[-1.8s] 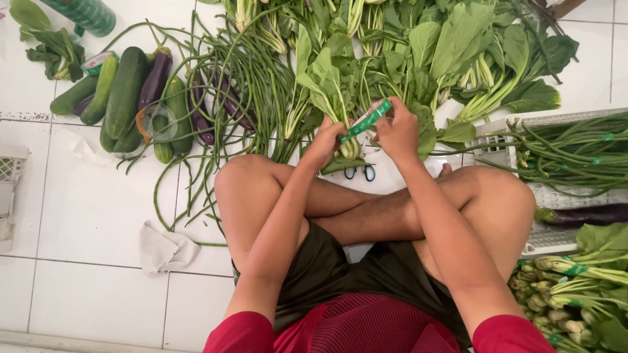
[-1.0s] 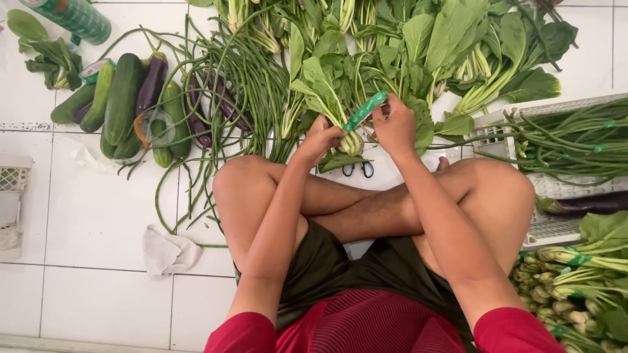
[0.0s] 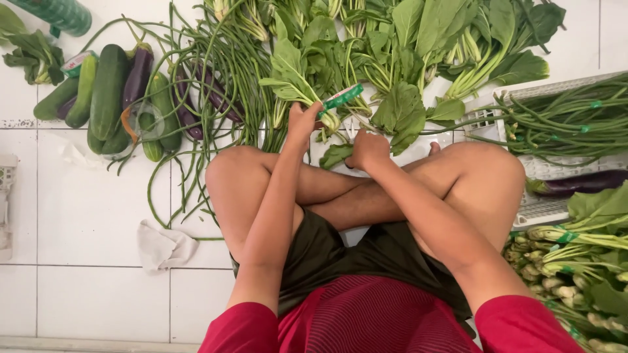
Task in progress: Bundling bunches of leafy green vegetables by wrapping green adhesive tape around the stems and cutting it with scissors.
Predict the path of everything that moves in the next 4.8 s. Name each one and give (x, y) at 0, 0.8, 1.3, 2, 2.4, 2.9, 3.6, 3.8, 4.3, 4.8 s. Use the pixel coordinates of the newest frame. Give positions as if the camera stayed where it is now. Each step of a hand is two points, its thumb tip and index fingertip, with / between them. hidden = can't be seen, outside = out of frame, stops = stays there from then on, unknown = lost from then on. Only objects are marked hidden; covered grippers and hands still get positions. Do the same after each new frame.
roll of green adhesive tape: (342, 97) (333, 91) (336, 89) (344, 95) (346, 94) (346, 98) (353, 86) (354, 92) (354, 130) (354, 130)
scissors with blue-black handles: (353, 153) (367, 135) (354, 137) (347, 131) (350, 131) (353, 131) (348, 129) (347, 130) (350, 118) (362, 127)
left hand: (321, 109)/(310, 104) (310, 107)/(305, 102) (309, 103)/(305, 96) (315, 100)/(309, 92) (315, 103)/(313, 99) (317, 102)/(313, 99) (325, 103)/(322, 99) (323, 103)/(320, 98) (311, 100)/(314, 89) (314, 105)/(317, 87)
right hand: (350, 160)/(367, 137) (383, 143)/(377, 116) (346, 144)/(346, 145) (343, 133)/(345, 145) (345, 134)/(346, 147) (345, 137)/(357, 152) (340, 132)/(346, 144) (339, 135)/(344, 142) (357, 133)/(359, 119) (379, 131)/(380, 133)

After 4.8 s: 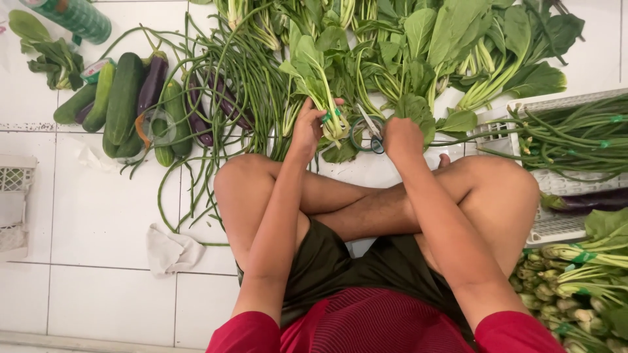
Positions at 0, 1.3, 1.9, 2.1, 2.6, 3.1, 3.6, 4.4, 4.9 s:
small bunch of leafy greens: (315, 82) (313, 73) (307, 79) (309, 77) (310, 78) (319, 73) (335, 75) (356, 82) (450, 114)
left hand: (324, 110)/(328, 92) (339, 116)/(328, 91) (336, 106)/(328, 92) (339, 108)/(332, 93) (342, 110)/(338, 94) (341, 111)/(334, 91) (345, 116)/(341, 96) (366, 128)/(363, 121) (406, 168)/(405, 141)
right hand: (390, 136)/(390, 139) (348, 118)/(350, 118) (346, 120)/(350, 121) (349, 118)/(352, 121) (351, 118)/(354, 121) (348, 125)/(355, 119) (350, 130)/(348, 125) (359, 139)/(368, 111) (413, 135)/(457, 121)

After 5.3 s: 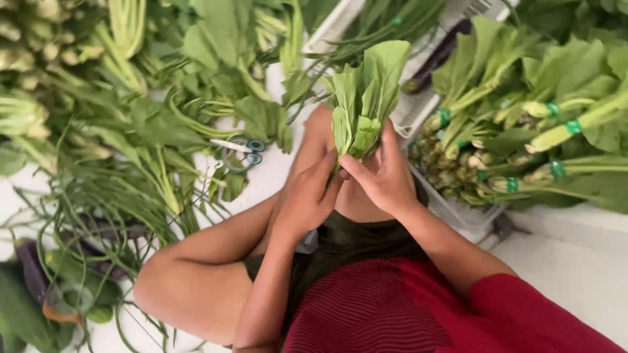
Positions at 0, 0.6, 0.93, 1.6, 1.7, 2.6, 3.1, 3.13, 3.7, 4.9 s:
small bunch of leafy greens: (363, 108) (538, 116) outside outside outside hidden hidden hidden hidden hidden
broad-leaved bunch of greens: (224, 39) (224, 39) (224, 39) (224, 39) (224, 39) (224, 39) (208, 29) (208, 29) (148, 51) (93, 126)
left hand: (338, 172)/(340, 142) (462, 173)/(490, 143) outside (602, 158)/(609, 142) (570, 152)/(589, 121) (211, 178)/(190, 170) (218, 188)/(206, 187) (216, 187)/(203, 186) (162, 179)/(170, 175) (132, 202)/(149, 185)
right hand: (338, 159)/(365, 107) (460, 146)/(554, 125) outside outside outside (226, 95)/(252, 63) (240, 92)/(250, 85) (238, 94)/(249, 86) (182, 135)/(193, 122) (136, 175)/(138, 171)

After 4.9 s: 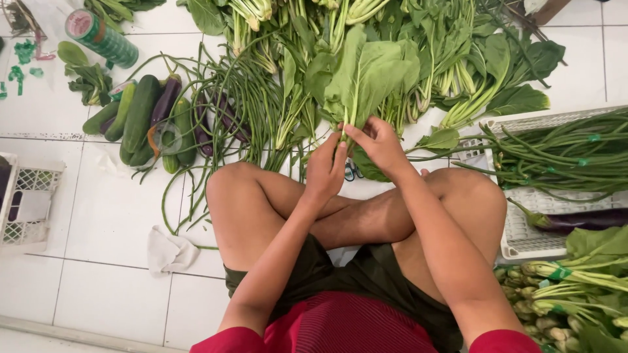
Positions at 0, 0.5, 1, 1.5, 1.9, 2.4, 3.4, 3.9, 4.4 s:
roll of green adhesive tape: (361, 158) (361, 158) (361, 158) (361, 158) (361, 158) (355, 161) (349, 141) (343, 137) (345, 123)
scissors with blue-black handles: (350, 167) (350, 167) (355, 160) (359, 162) (386, 150) hidden hidden hidden hidden
broad-leaved bunch of greens: (363, 86) (338, 97) (312, 98) (309, 95) (294, 103) (308, 100) (319, 97) stops
left hand: (337, 142)/(350, 140) (348, 169)/(334, 169) (329, 150)/(315, 154) (323, 146)/(309, 145) (317, 144)/(308, 141) (318, 148)/(306, 143) (327, 151)/(333, 148) (329, 151)/(332, 148) (340, 138)/(336, 133)
right hand: (349, 128)/(347, 126) (350, 143)/(344, 138) (350, 177)/(359, 157) (354, 179)/(362, 156) (387, 167)/(393, 144) (345, 185)/(344, 175) (364, 122)/(351, 127) (360, 122)/(349, 117) (366, 127)/(365, 111)

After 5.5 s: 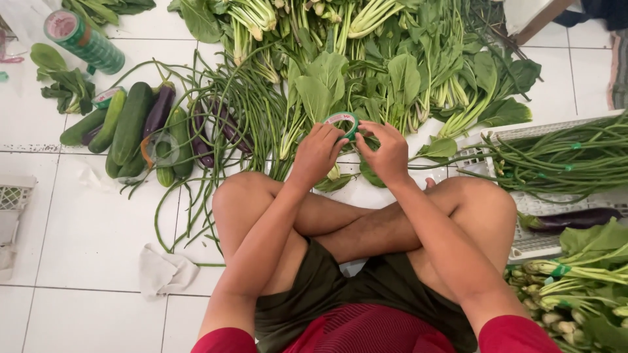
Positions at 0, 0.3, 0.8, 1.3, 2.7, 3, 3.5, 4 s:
roll of green adhesive tape: (341, 127) (340, 126) (346, 134) (334, 156) (330, 163) stops
left hand: (347, 139)/(342, 134) (349, 140)/(343, 134) (350, 140)/(346, 135) (329, 125)/(326, 146) (328, 133)/(323, 155) (329, 132)/(319, 156) stops
right hand: (360, 133)/(360, 129) (356, 136)/(359, 128) (367, 131)/(364, 131) (335, 153)/(333, 144) (333, 153)/(334, 146) (337, 154)/(341, 156) (335, 154)/(337, 147) (337, 155)/(340, 149)

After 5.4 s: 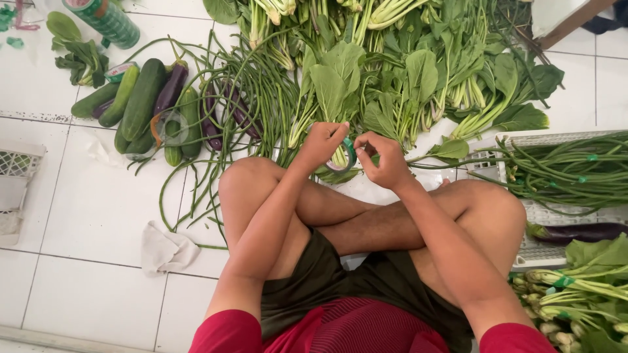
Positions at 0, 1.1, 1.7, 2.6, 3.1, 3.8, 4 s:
left hand: (341, 123)/(330, 147) (342, 122)/(331, 149) (341, 124)/(332, 149) (346, 126)/(331, 152) stops
right hand: (359, 148)/(354, 148) (348, 157)/(353, 144) (347, 158)/(355, 154) (356, 144)/(349, 144) (354, 148)/(351, 149) stops

